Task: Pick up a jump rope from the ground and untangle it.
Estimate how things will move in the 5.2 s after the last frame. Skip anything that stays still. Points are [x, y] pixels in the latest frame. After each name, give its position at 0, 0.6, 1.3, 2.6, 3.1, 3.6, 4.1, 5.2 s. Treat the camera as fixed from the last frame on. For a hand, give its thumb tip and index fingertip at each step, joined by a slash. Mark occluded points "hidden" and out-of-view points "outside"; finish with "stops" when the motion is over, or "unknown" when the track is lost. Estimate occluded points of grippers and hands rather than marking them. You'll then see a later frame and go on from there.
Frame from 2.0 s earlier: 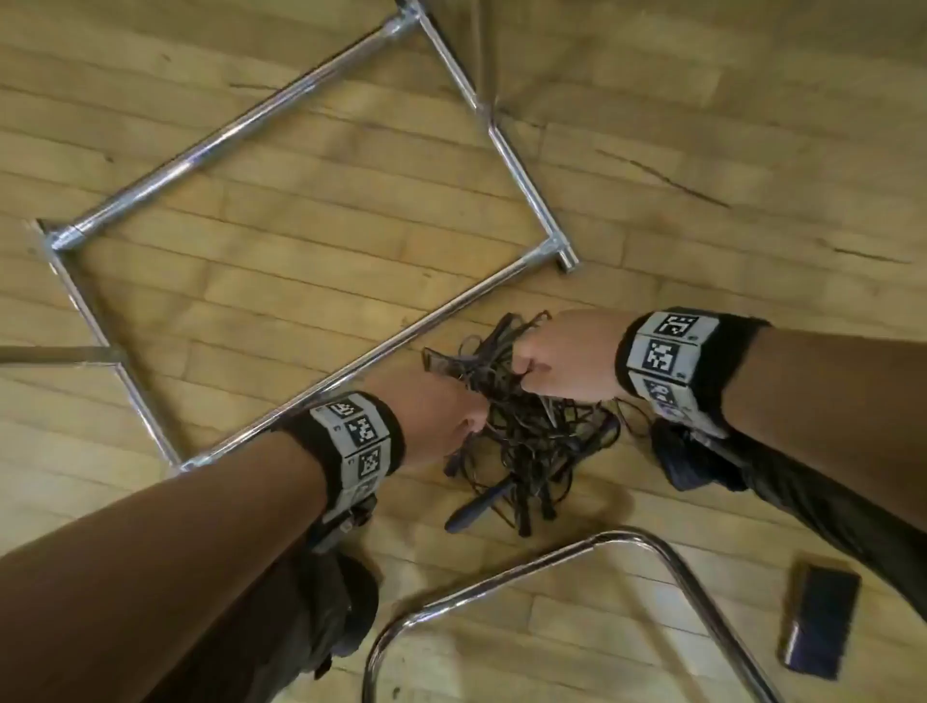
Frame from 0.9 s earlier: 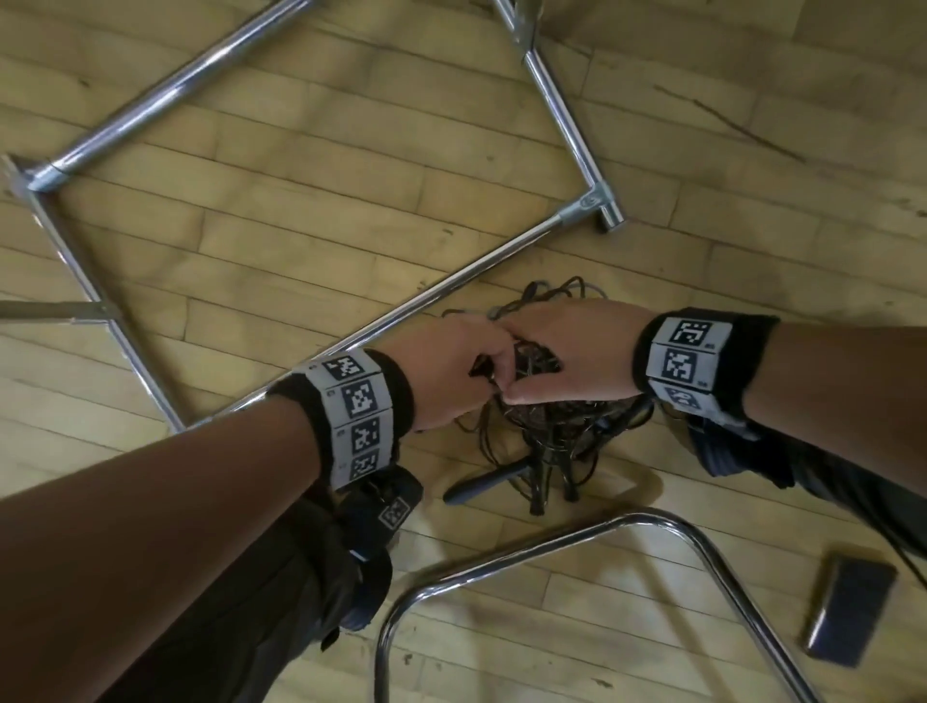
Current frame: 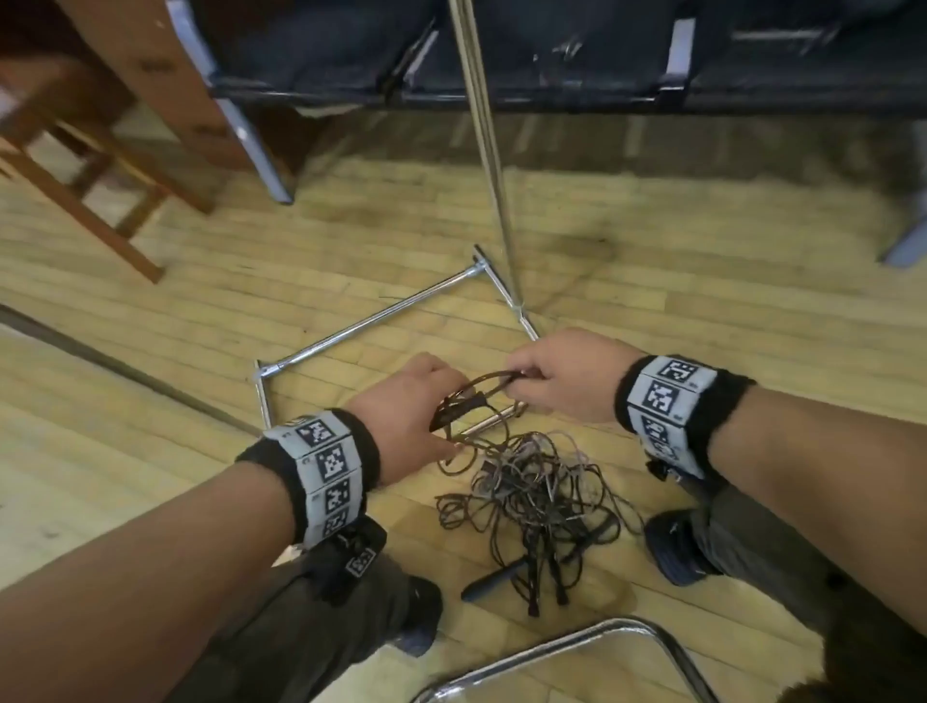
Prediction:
brown jump rope with black handles: [466, 404] [427, 420] [457, 399] [289, 255] [399, 293] [441, 269] [372, 252] [469, 306]
left hand: [459, 447]/[470, 386] [384, 448]/[391, 402] [487, 433]/[468, 400] [107, 128]/[127, 204] [336, 217]/[334, 167] [473, 262]/[454, 295] [309, 204]/[295, 237] [471, 290]/[470, 302]
right hand: [502, 383]/[519, 400] [477, 396]/[500, 408] [427, 345]/[450, 385] [447, 330]/[479, 383] [502, 288]/[521, 330] [469, 294]/[495, 314] [507, 323]/[528, 338] [480, 289]/[499, 318]

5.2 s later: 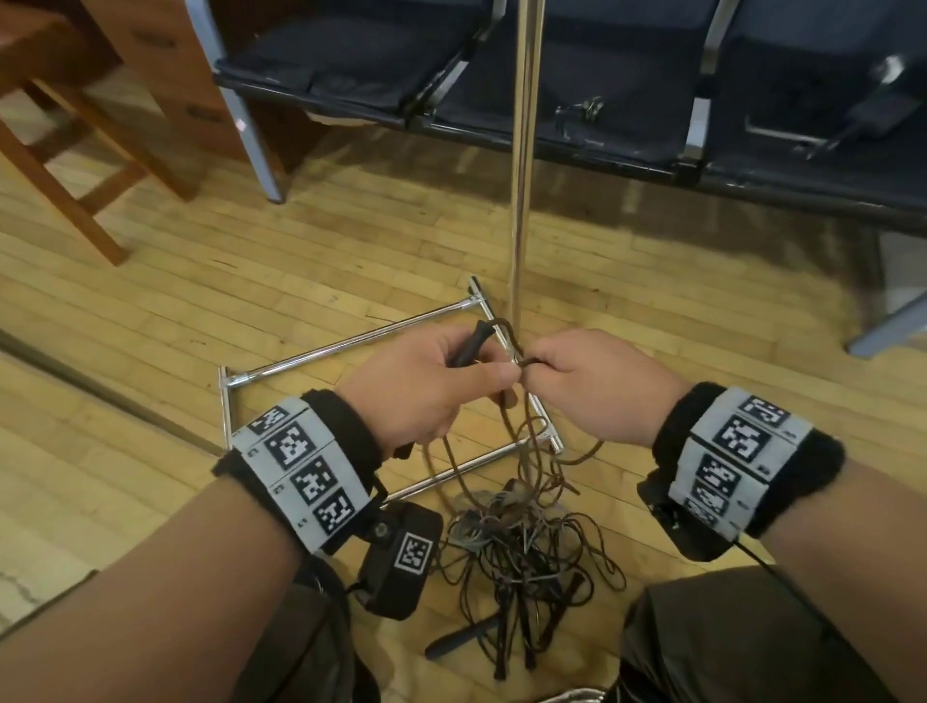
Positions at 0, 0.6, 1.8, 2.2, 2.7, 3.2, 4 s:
brown jump rope with black handles: [504, 380] [476, 266] [461, 349] [435, 402] [472, 388] [438, 398] [410, 351]
left hand: [512, 367]/[507, 377] [332, 278]/[342, 284] [414, 298]/[402, 323] [344, 288]/[354, 290] [458, 346]/[444, 370] [375, 326]/[371, 353] [350, 285]/[330, 318]
right hand: [516, 362]/[530, 394] [586, 386]/[604, 413] [516, 376]/[542, 400] [534, 385]/[568, 413] [475, 380]/[487, 399] [534, 400]/[550, 423] [543, 381]/[546, 396]

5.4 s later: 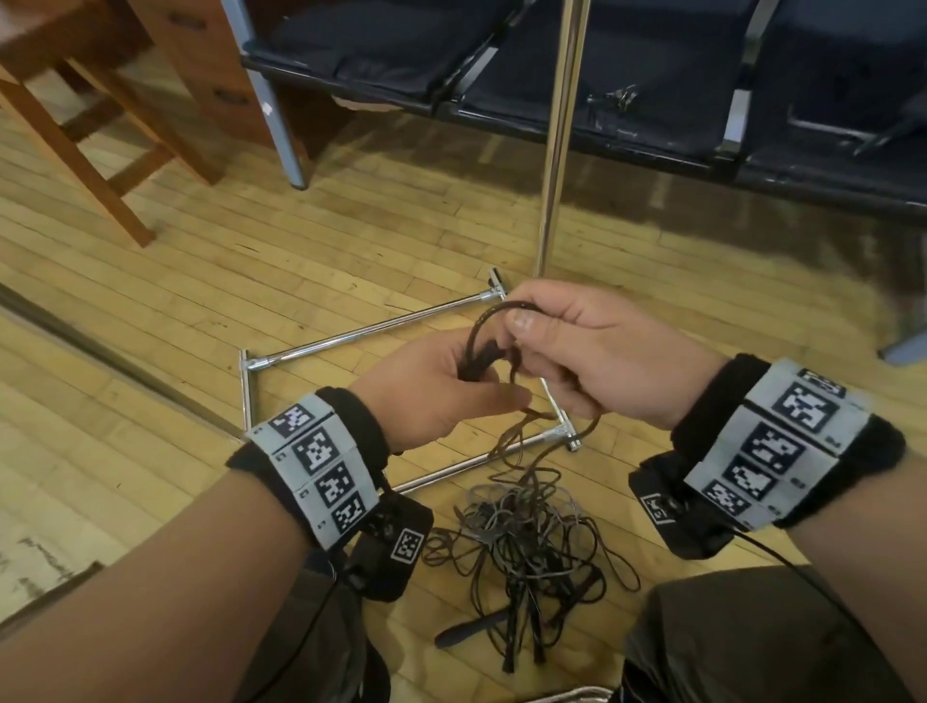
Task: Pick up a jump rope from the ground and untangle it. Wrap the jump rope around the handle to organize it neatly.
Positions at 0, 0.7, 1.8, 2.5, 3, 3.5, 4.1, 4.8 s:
brown jump rope with black handles: [510, 374] [430, 345] [393, 359] [425, 379] [429, 411] [496, 376] [493, 382] [464, 347]
left hand: [531, 396]/[522, 379] [312, 294]/[299, 285] [340, 263]/[336, 263] [401, 272]/[404, 298] [342, 261]/[341, 231] [532, 407]/[525, 348] [531, 347]/[532, 374] [450, 278]/[462, 253]
right hand: [516, 316]/[508, 347] [607, 366]/[609, 394] [585, 380]/[599, 411] [539, 359]/[546, 383] [563, 387]/[571, 416] [506, 329]/[507, 361] [525, 346]/[487, 369] [473, 341]/[464, 381]

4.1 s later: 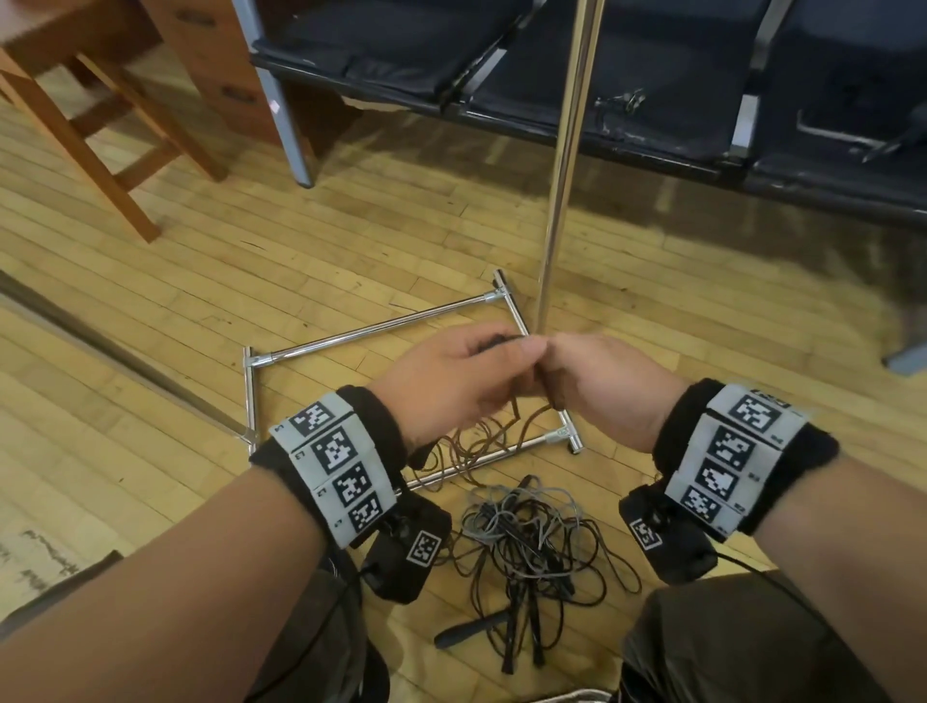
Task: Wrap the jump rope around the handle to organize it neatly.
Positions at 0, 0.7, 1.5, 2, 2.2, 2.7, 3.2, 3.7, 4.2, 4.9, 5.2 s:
brown jump rope with black handles: [500, 384] [471, 348] [522, 403] [501, 401] [501, 395] [506, 384] [510, 383] [514, 373] [498, 398] [486, 364] [544, 452]
left hand: [539, 350]/[539, 377] [458, 279]/[472, 255] [533, 446]/[520, 399] [511, 422]/[480, 407] [522, 415]/[477, 414] [540, 407]/[502, 409] [512, 410]/[500, 390] [522, 412]/[508, 405] [489, 413]/[478, 411] [479, 381]/[471, 385] [523, 463]/[507, 459]
right hand: [532, 348]/[494, 371] [480, 342]/[470, 382] [535, 364]/[530, 392] [544, 375]/[547, 396] [543, 378]/[546, 406] [519, 369]/[517, 387] [528, 361]/[530, 391] [556, 364]/[543, 393] [538, 404]/[524, 412] [520, 414]/[532, 434] [514, 408]/[534, 421]

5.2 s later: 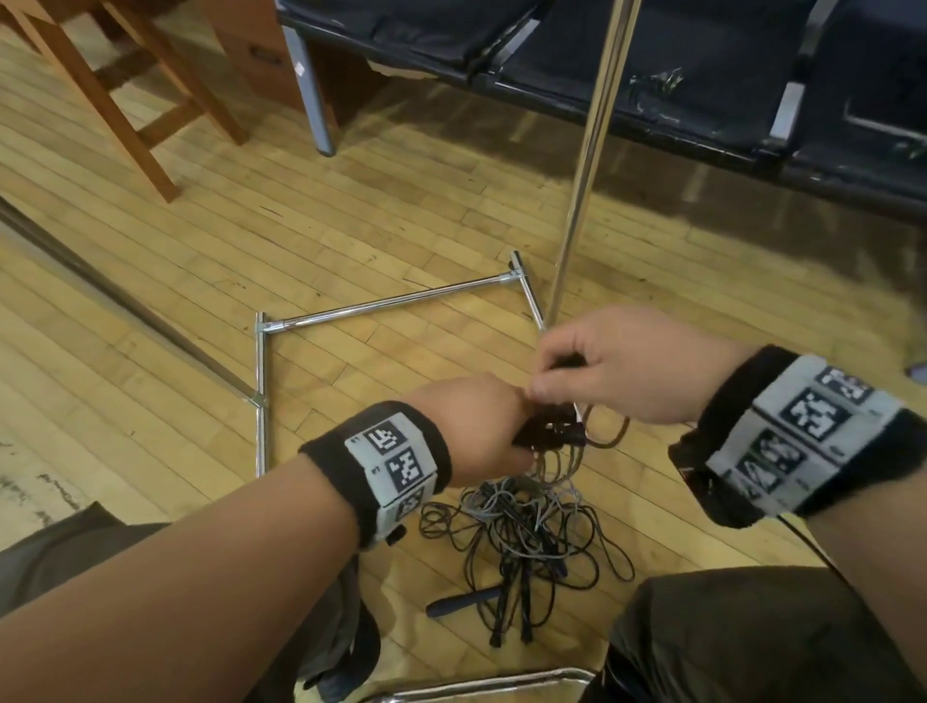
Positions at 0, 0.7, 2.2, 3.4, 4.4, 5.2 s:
brown jump rope with black handles: [550, 431] [476, 357] [503, 348] [522, 333] [486, 316] [508, 362]
left hand: [527, 441]/[512, 436] [463, 368]/[451, 367] [476, 359]/[462, 296] [538, 316]/[531, 347] [510, 352]/[493, 339] [500, 382]/[504, 383]
right hand: [524, 383]/[543, 398] [492, 429]/[515, 456] [523, 362]/[518, 383] [533, 361]/[539, 400] [521, 365]/[531, 397] [524, 365]/[534, 389]

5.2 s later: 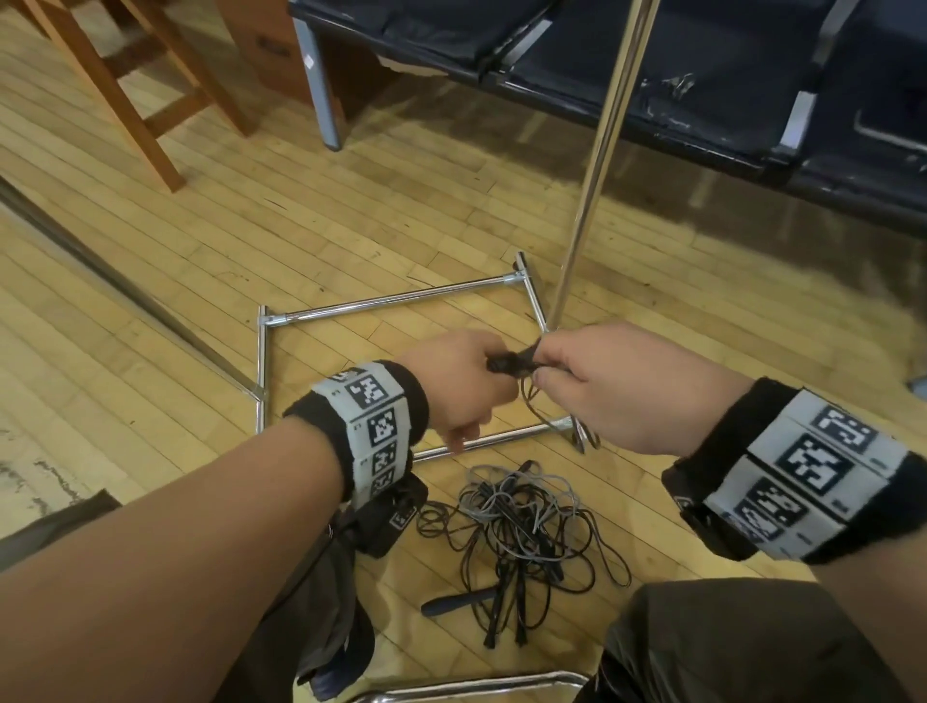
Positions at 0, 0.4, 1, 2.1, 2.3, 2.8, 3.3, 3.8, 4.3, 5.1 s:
brown jump rope with black handles: [514, 364] [523, 328] [554, 442] [519, 364] [555, 445] [476, 310] [561, 473] [474, 326] [553, 425] [478, 362]
left hand: [505, 383]/[509, 385] [549, 328]/[532, 345] [543, 462]/[530, 460] [548, 344]/[542, 374] [560, 471]/[556, 462] [488, 327]/[485, 332] [571, 505]/[550, 489] [504, 336]/[501, 339] [568, 453]/[542, 464] [539, 334]/[520, 341]
right hand: [530, 367]/[540, 392] [543, 365]/[546, 401] [539, 381]/[553, 397] [543, 374]/[549, 405] [545, 415]/[556, 426] [508, 357]/[525, 385] [551, 412]/[555, 412] [522, 354]/[519, 378] [542, 414]/[540, 422] [520, 394]/[521, 428]

